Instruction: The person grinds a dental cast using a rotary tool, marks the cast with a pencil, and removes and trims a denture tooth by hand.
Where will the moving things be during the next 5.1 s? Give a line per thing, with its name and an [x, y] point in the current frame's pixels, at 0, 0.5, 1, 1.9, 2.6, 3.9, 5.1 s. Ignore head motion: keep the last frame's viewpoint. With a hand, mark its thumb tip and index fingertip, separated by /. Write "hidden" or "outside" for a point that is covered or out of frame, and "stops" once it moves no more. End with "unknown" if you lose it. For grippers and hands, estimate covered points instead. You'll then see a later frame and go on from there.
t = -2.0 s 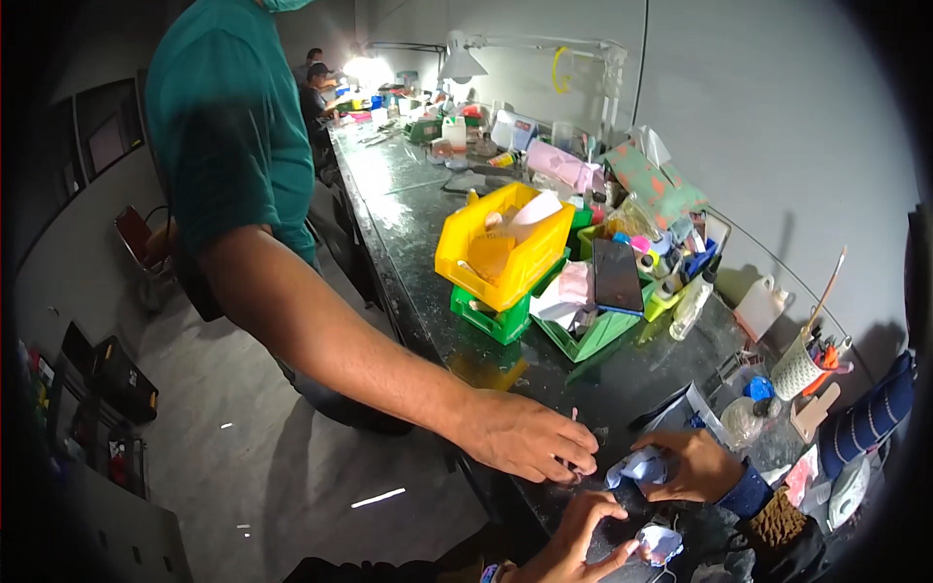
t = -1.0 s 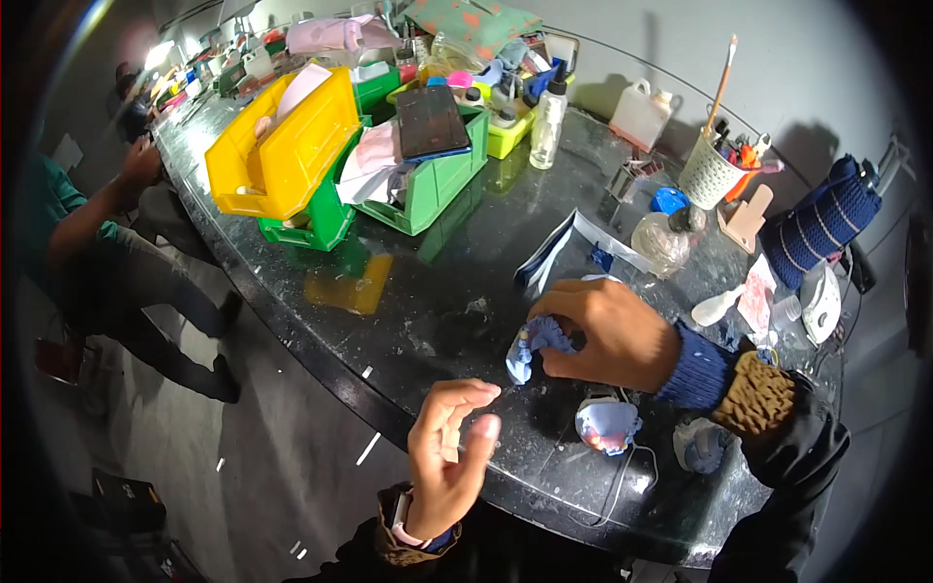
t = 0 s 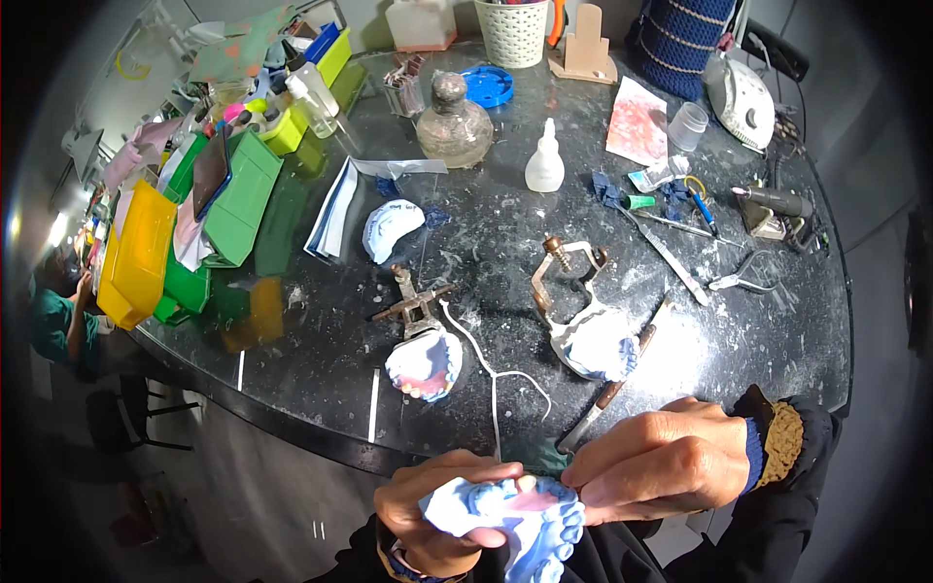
blue horseshoe-shaped dental cast with teeth: [518, 517] [527, 510] [527, 511] [526, 519] [534, 514] [475, 452] [484, 447]
small pink partial denture with one tooth: [531, 496] [567, 494] [564, 489] [558, 501] [569, 483] [523, 431] [530, 426]
left hand: [503, 509]/[472, 481] [478, 520]/[548, 478] [518, 502]/[558, 481] [423, 516]/[496, 481] [521, 504]/[560, 463] [544, 451]/[527, 425] [493, 478]/[517, 404]
right hand: [586, 510]/[584, 477] [607, 490]/[585, 480] [594, 478]/[590, 483] [609, 476]/[598, 478] [587, 477]/[584, 493] [572, 456]/[541, 387] [579, 443]/[544, 374]

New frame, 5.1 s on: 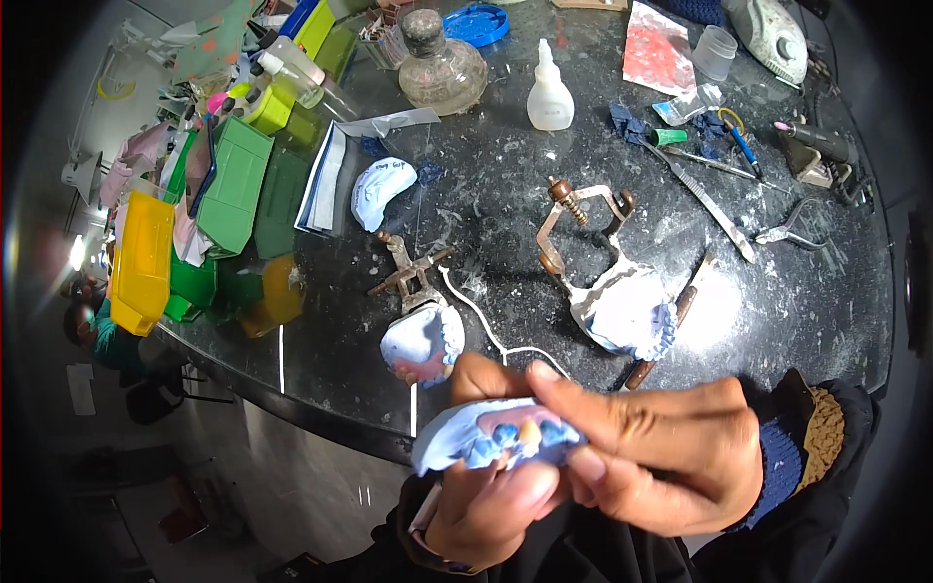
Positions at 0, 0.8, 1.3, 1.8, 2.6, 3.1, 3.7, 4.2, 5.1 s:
blue horseshoe-shaped dental cast with teeth: [488, 436] [526, 467] [503, 519] outside outside [527, 576] [567, 568] [565, 562] [360, 367]
small pink partial denture with one tooth: [523, 429] [539, 438] [519, 521] outside outside hidden hidden hidden [599, 575]
left hand: [473, 495]/[516, 393] [414, 510]/[562, 389] [560, 546]/[508, 453] outside/[502, 549] outside/[483, 550] [576, 575]/[527, 532] [572, 575]/[557, 544] [574, 574]/[571, 541] [379, 361]/[353, 366]
right hand: [584, 452]/[537, 367] [598, 460]/[541, 385] [568, 537]/[575, 450] outside/[581, 525] outside/[589, 530] [554, 580]/[572, 505] [563, 572]/[572, 516] [575, 561]/[575, 498] [614, 551]/[706, 483]

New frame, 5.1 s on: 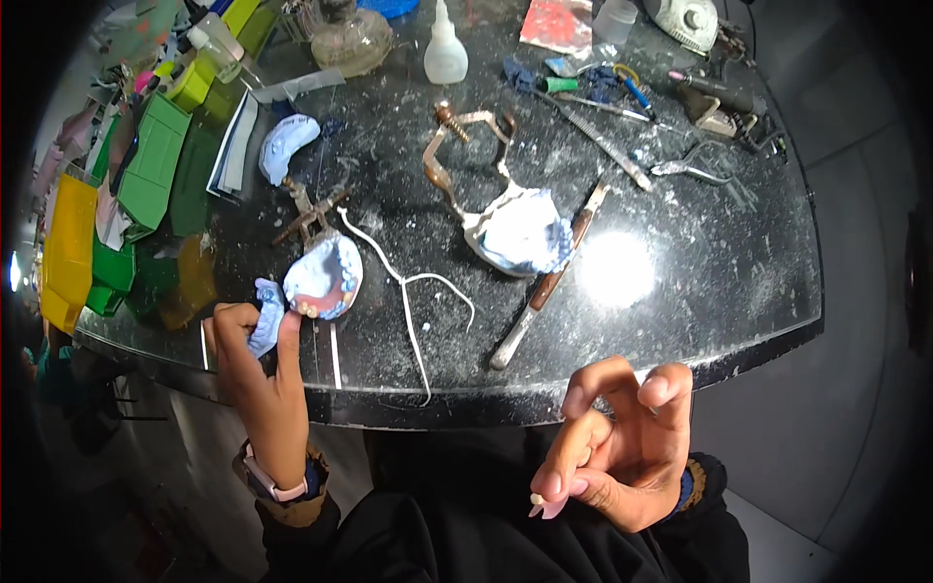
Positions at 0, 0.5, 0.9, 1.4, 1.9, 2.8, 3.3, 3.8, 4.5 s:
blue horseshoe-shaped dental cast with teeth: [267, 316] [271, 284] stops
small pink partial denture with one tooth: [547, 504] [581, 478] [567, 483] [571, 487] [565, 491] [555, 468] [559, 469] [538, 446] [535, 449]
left hand: [287, 313]/[261, 321] [542, 542]/[486, 438] [567, 477]/[542, 471] [518, 505]/[503, 515] [551, 514]/[544, 526] [533, 466]/[482, 464] [572, 473]/[540, 450] [553, 482]/[526, 434] [548, 494]/[504, 431]
right hand: [558, 481]/[635, 374] [579, 454]/[734, 269] [582, 489]/[792, 326] [586, 490]/[748, 366] [578, 455]/[792, 331] [593, 466]/[679, 416] [555, 461]/[724, 346] [556, 437]/[616, 266] [549, 472]/[669, 320]

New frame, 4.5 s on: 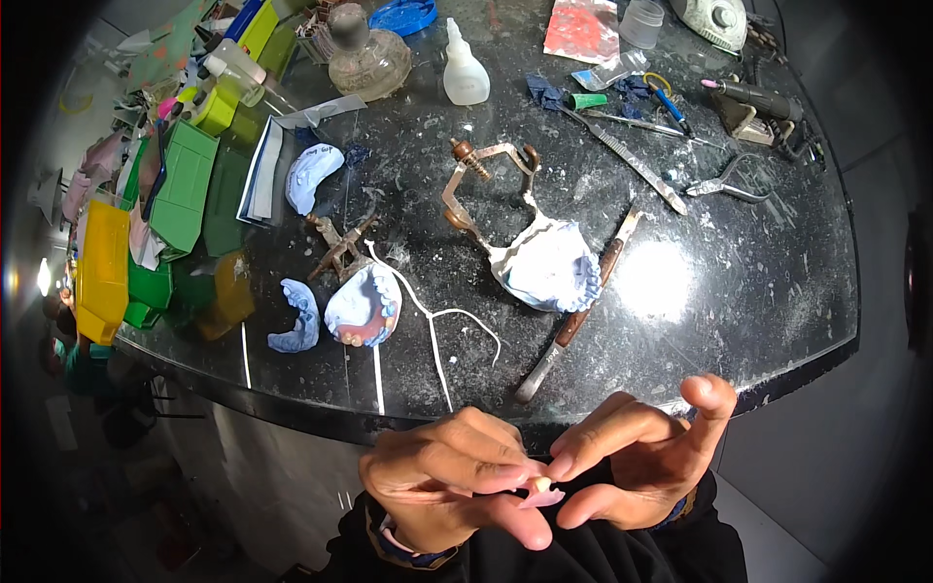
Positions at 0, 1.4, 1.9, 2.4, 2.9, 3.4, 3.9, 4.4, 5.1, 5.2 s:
small pink partial denture with one tooth: [541, 491] [466, 458] [464, 449] [481, 449] [478, 441] [477, 452] stops
flat steel scalpel: [641, 169] [648, 160] [634, 264] [600, 384] [557, 485] [521, 482] [483, 459] [481, 454] [485, 451] [477, 448]
left hand: [551, 531]/[513, 471] [458, 455]/[447, 456] [464, 455]/[452, 456] [472, 457]/[464, 447] [472, 447]/[466, 435] [471, 461]/[454, 458] [478, 455]/[450, 460] [478, 454]/[448, 458] [481, 455]/[454, 458] [472, 454]/[448, 457]
right hand: [556, 509]/[684, 377] [627, 145]/[627, 130] unknown

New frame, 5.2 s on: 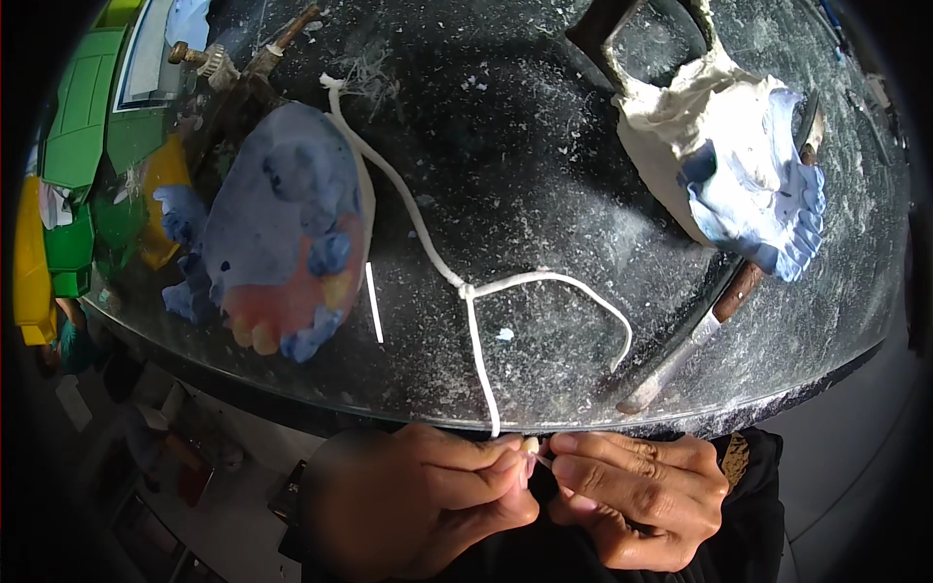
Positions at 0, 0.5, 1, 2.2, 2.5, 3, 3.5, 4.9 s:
small pink partial denture with one tooth: [529, 452] [527, 464] [542, 444] [548, 454] [538, 462] [545, 451] stops
left hand: [527, 458]/[494, 471] [537, 457]/[493, 470] [549, 458]/[498, 469] [550, 457]/[506, 471] [552, 470]/[510, 482] [528, 459]/[505, 466] [538, 451]/[502, 468] [518, 454]/[502, 466]
right hand: [556, 470]/[602, 504] [560, 489]/[592, 506] [562, 480]/[592, 501] [574, 478]/[603, 503] [571, 476]/[614, 511] [583, 465]/[634, 510] [566, 476]/[591, 498] [573, 469]/[621, 505]

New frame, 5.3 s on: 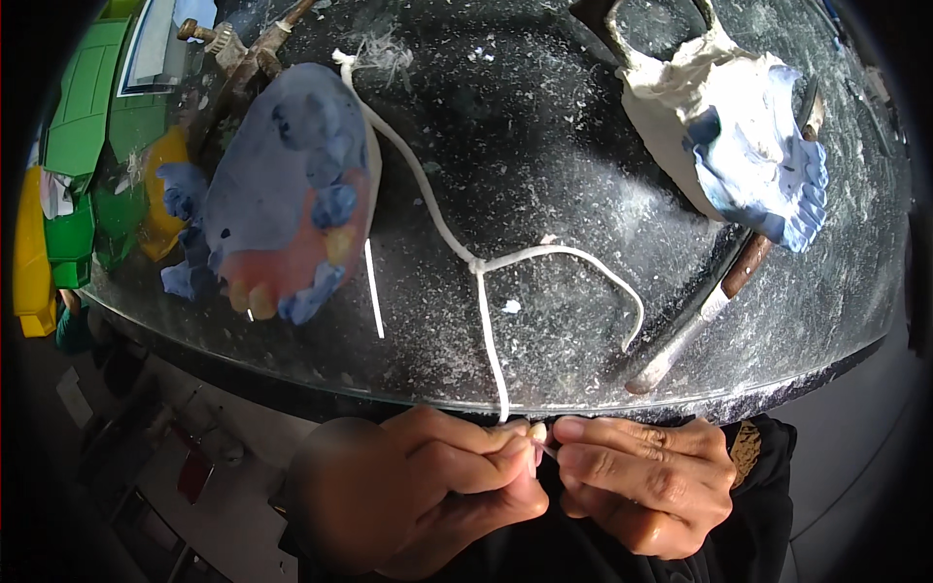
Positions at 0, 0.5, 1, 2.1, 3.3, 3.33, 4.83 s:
flat steel scalpel: [551, 453] [540, 445] [650, 500] [659, 489] [555, 465] stops
right hand: [555, 467]/[600, 485] [563, 454]/[606, 490] [574, 462]/[624, 478] [582, 462]/[617, 479] [568, 471]/[618, 501] [567, 470]/[617, 503] [578, 456]/[623, 496]

